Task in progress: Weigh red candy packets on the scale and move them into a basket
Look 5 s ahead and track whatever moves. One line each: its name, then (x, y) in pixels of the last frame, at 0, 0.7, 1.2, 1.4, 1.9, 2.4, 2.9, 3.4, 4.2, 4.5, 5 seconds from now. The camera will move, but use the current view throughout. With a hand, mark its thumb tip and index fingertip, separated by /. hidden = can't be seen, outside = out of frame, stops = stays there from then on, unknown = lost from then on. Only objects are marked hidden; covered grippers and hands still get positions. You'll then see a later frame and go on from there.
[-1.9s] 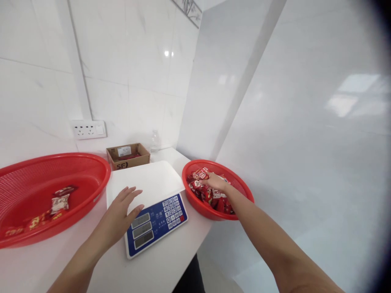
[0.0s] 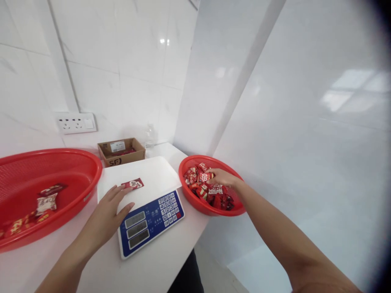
square red and gold candy packet: hidden hidden (223, 193) (205, 174) (148, 174) (149, 171) stops
small red and white candy packet: hidden hidden hidden hidden hidden hidden hidden hidden (186, 172) (146, 187) (146, 187)
small red and white candy packet: hidden hidden hidden hidden hidden hidden hidden hidden (195, 171) (161, 185) (163, 183)
left hand: (132, 201)/(133, 188) (130, 201)/(131, 188) (130, 201)/(131, 187) (131, 201)/(131, 188) (122, 198)/(121, 186) (124, 199)/(123, 187) (128, 199)/(126, 187) (128, 200)/(127, 187) (128, 200)/(127, 187) stops
right hand: (208, 182)/(204, 175) (209, 180)/(209, 177) (223, 191)/(217, 186) (207, 175)/(203, 170) (149, 185)/(144, 175) unknown

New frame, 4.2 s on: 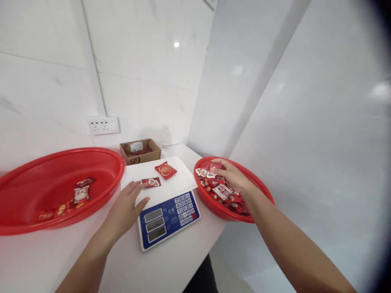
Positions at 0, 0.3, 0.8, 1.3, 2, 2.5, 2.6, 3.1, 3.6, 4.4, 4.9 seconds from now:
small red and white candy packet: (202, 173) (162, 186) stops
small red and white candy packet: (212, 172) (178, 184) (179, 182) (179, 182) (199, 170) hidden hidden hidden hidden hidden hidden
red candy packet with dark logo: hidden hidden hidden hidden hidden hidden hidden (192, 168) (168, 190) (174, 187) (174, 187)
left hand: (147, 196)/(147, 184) (145, 196)/(144, 184) (145, 195)/(145, 183) (147, 196)/(148, 185) (146, 195)/(143, 183) (148, 196)/(148, 184) (147, 196)/(147, 185) (146, 196)/(147, 185) (143, 194)/(143, 182) (142, 194)/(143, 182) (46, 194)/(34, 184)
right hand: (210, 169)/(211, 162) (173, 180)/(173, 173) (180, 174)/(181, 169) (192, 175)/(191, 175) (198, 171)/(197, 166) (225, 180)/(218, 170) unknown

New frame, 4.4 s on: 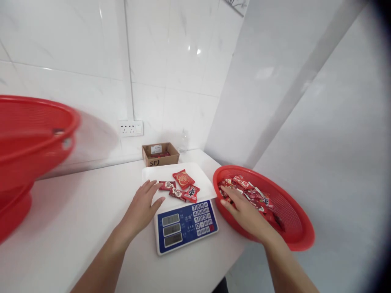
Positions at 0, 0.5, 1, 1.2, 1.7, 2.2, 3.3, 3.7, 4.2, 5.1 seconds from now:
red plastic basket: hidden outside (24, 206) (54, 200) (61, 201) stops
red candy packet with dark logo: (191, 193) (191, 193) (191, 193) (191, 193) (191, 193) (191, 193) (193, 191) (185, 177) hidden hidden
left hand: (162, 196)/(163, 184) (86, 185)/(77, 175) (104, 198)/(96, 186) (124, 198)/(119, 184) (183, 197)/(177, 180) (172, 187)/(173, 183) (202, 197)/(195, 173) (186, 181)/(185, 175) unknown
right hand: (222, 200)/(220, 187) (236, 218)/(231, 208) (235, 218)/(232, 209) (235, 218)/(232, 209) (234, 218)/(232, 208) (235, 218)/(231, 208) (236, 217)/(230, 207) (235, 218)/(230, 207) (235, 218)/(230, 205) (251, 203)/(243, 198)

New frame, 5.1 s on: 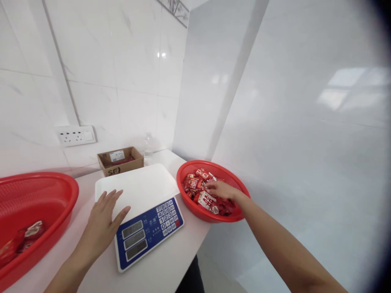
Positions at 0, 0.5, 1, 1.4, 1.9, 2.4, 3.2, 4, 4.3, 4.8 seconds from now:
small red packet with white label: hidden hidden hidden (171, 182) (144, 192) (145, 193) (142, 191) (137, 188) stops
small maroon candy packet: hidden hidden (213, 179) (168, 173) (147, 180) (150, 181) stops
left hand: (125, 208)/(121, 192) (118, 210)/(113, 195) (120, 211)/(115, 196) (122, 214)/(119, 198) (123, 217)/(122, 200) stops
right hand: (209, 192)/(203, 189) (210, 194)/(210, 182) (210, 179)/(212, 180) (168, 173)/(169, 174) (145, 178)/(147, 179) (148, 181)/(151, 176) (148, 191)/(144, 190) unknown

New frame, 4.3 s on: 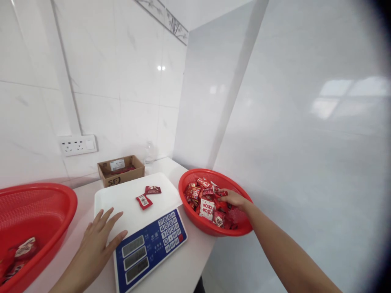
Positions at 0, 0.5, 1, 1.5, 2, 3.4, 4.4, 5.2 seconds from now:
large shiny red and gold packet: hidden (219, 191) (156, 201) (87, 222) (71, 220) (69, 219) (117, 247) (136, 203)
red and black candy packet: hidden hidden (163, 213) (132, 216) (120, 219) stops
red candy packet with round logo: hidden hidden (168, 191) (138, 198) (142, 188) (155, 195) (156, 199) (156, 199)
left hand: (122, 230)/(122, 214) (122, 229)/(122, 214) (133, 231)/(131, 209) (110, 217)/(109, 205) (96, 214)/(97, 205) (94, 213)/(96, 202) (127, 235)/(126, 234) (113, 223)/(113, 209)
right hand: (219, 200)/(217, 193) (219, 187)/(219, 179) (161, 197)/(162, 183) (133, 196)/(133, 191) (140, 186)/(140, 182) (155, 204)/(152, 201) (132, 243)/(133, 237) (139, 213)/(141, 201)

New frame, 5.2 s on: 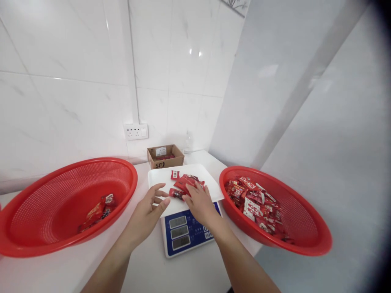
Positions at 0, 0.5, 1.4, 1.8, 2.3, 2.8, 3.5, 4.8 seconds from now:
red candy packet with round logo: (201, 185) (201, 185) (208, 184) (178, 202) (157, 188) (147, 184) (144, 183) (143, 183)
left hand: (169, 197)/(166, 185) (168, 197)/(166, 185) (167, 196)/(165, 184) (175, 204)/(177, 197) (158, 189)/(159, 185) (146, 184)/(148, 183) (150, 184)/(150, 180) (148, 186)/(145, 180)
right hand: (184, 195)/(184, 185) (181, 204)/(177, 198) (213, 187)/(210, 184) (186, 204)/(181, 198) (177, 203)/(174, 198) (245, 215)/(242, 206) (246, 218)/(246, 214) (246, 217)/(246, 213)

